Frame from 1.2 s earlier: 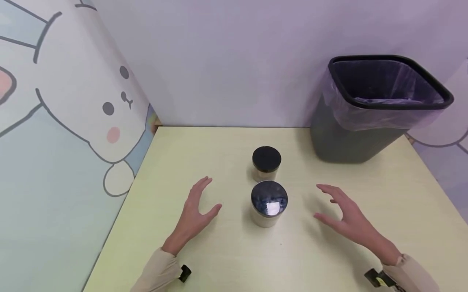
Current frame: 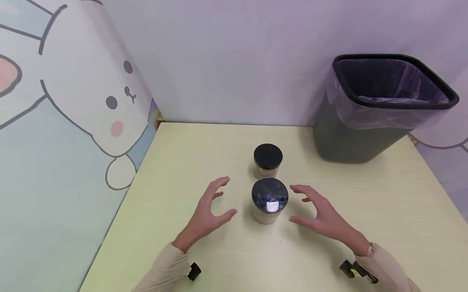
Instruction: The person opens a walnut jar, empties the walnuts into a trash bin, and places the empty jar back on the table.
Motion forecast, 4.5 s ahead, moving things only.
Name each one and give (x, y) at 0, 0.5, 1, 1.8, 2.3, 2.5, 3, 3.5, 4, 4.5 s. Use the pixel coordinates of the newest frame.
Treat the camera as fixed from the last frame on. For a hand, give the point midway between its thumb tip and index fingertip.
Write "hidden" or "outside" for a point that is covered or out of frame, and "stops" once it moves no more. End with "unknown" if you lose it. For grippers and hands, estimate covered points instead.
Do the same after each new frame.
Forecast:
clear plastic jar of walnuts: (268, 211) (268, 211) (268, 211) (268, 212) (274, 210) (278, 208) stops
black round jar lid: (270, 195) (270, 195) (270, 195) (268, 196) (269, 200) (269, 202) (263, 204) (261, 206) (260, 208) (258, 209)
left hand: (232, 196) (238, 195) (246, 196) (250, 200) (254, 203) (254, 205) (256, 208) (260, 210) (264, 213) (267, 215)
right hand: (292, 205) (282, 206) (274, 207) (269, 207) (274, 208) (276, 208) (275, 209) (276, 211) (278, 211) (279, 210)

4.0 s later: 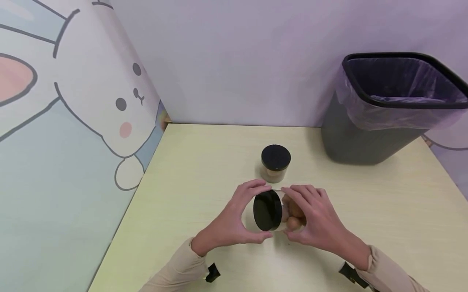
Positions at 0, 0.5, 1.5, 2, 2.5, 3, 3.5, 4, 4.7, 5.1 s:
left hand: (272, 215) (275, 217) (278, 207) (277, 202) (275, 220) (276, 218) (276, 210) (273, 215) (273, 223) (274, 218)

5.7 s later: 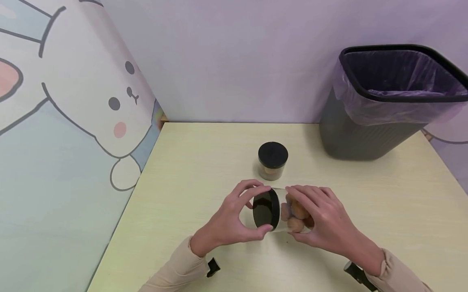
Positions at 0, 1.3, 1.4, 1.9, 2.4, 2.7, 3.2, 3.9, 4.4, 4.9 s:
black round jar lid: (266, 209) (267, 208) (267, 208) (266, 209) (266, 209) (266, 210) (265, 212) (257, 211) (251, 210) (248, 210)
left hand: (271, 211) (269, 220) (270, 218) (271, 213) (269, 222) (269, 224) (271, 218) (263, 216) (259, 215) (256, 215)

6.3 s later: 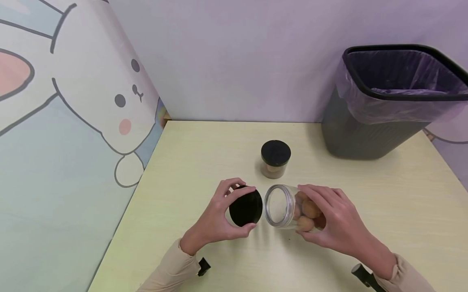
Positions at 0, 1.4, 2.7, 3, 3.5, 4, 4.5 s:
clear plastic jar of walnuts: (295, 208) (303, 203) (312, 198) (317, 195) (323, 192) (330, 189) (339, 186)
right hand: (299, 213) (311, 205) (320, 200) (324, 198) (331, 195) (338, 193) (348, 190)

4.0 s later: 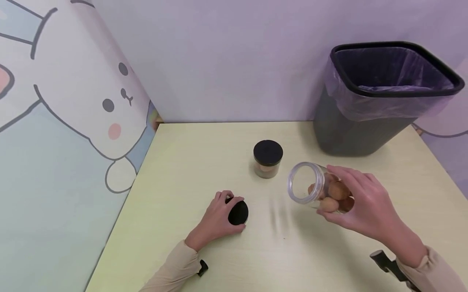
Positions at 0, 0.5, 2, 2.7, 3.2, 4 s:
clear plastic jar of walnuts: (320, 187) (328, 185) (367, 173) (384, 162) (400, 151) (424, 129)
left hand: (244, 215) (246, 211) (255, 174) (269, 160) (278, 144) (299, 123)
right hand: (328, 191) (337, 188) (376, 181) (393, 172) (409, 161) (433, 140)

